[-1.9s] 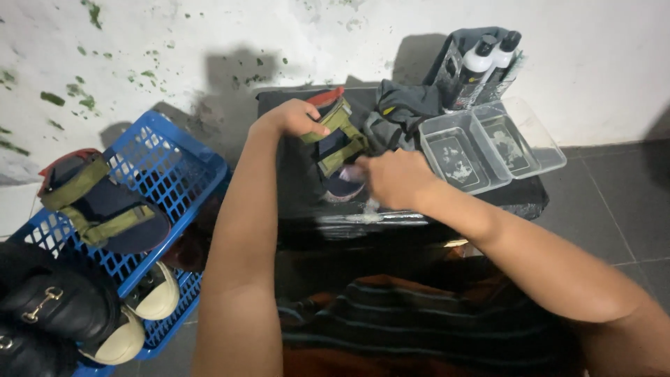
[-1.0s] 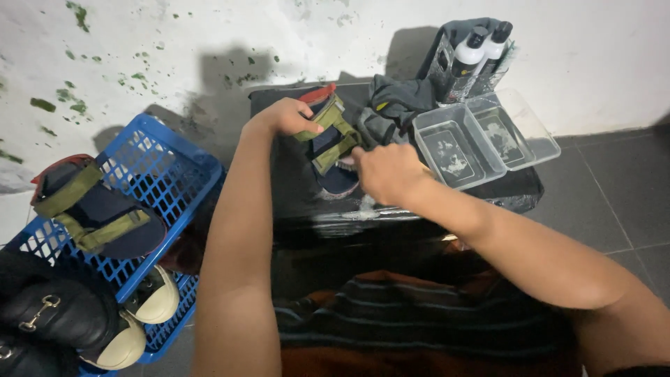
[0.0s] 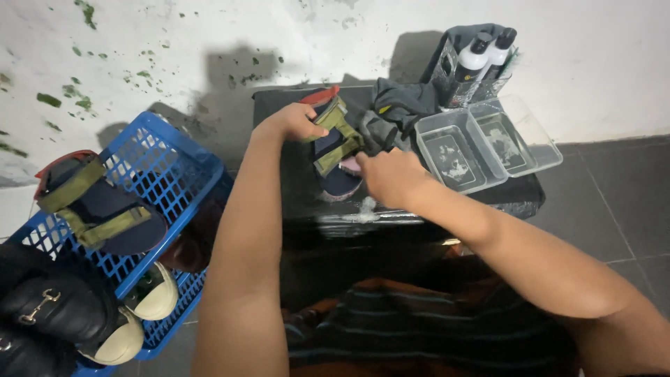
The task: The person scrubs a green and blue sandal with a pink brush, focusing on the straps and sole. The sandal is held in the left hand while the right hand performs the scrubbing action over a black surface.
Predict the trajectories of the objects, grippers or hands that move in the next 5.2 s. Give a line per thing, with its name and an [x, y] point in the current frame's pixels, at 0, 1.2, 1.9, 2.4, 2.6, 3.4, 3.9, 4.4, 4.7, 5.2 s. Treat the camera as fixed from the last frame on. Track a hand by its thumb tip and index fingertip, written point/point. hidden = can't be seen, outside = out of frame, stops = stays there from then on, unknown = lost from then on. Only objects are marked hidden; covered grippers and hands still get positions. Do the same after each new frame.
pink scrubbing brush: [352, 164] [345, 163] [338, 154] [334, 156] [351, 174] [326, 152] [330, 147] [338, 139] [337, 139] [334, 146]
right hand: [372, 167]/[370, 166] [360, 165]/[364, 172] [357, 166]/[362, 173] [354, 174]/[358, 177] [371, 171]/[376, 177] [346, 147]/[336, 141] [350, 146]/[346, 145] [364, 141]/[361, 138] [361, 138]/[359, 138] [353, 146]/[354, 142]

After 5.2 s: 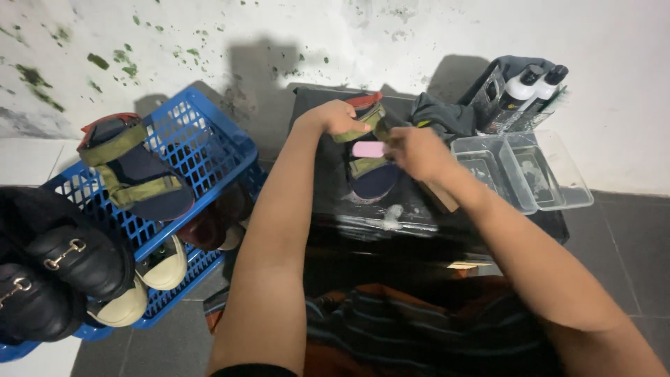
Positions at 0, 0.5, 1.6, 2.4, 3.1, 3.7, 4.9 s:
pink scrubbing brush: [373, 150] [397, 173] [378, 173] [384, 177] [385, 169] [390, 167] [382, 167]
right hand: [392, 152]/[392, 148] [415, 175]/[416, 178] [395, 195]/[393, 166] [404, 213]/[400, 214] [411, 206]/[401, 207] [412, 201]/[407, 203] [405, 197]/[401, 203]

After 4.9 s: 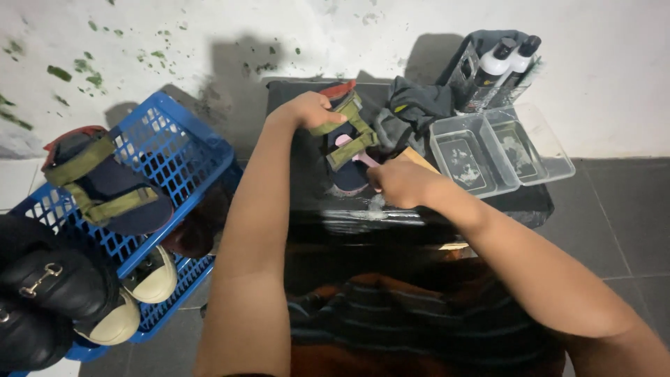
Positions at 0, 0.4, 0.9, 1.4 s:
pink scrubbing brush: [360, 156] [357, 159] [355, 167] [343, 145]
right hand: [386, 185]/[382, 191] [381, 191]/[386, 193] [370, 200]/[372, 208] [366, 180]/[366, 188]

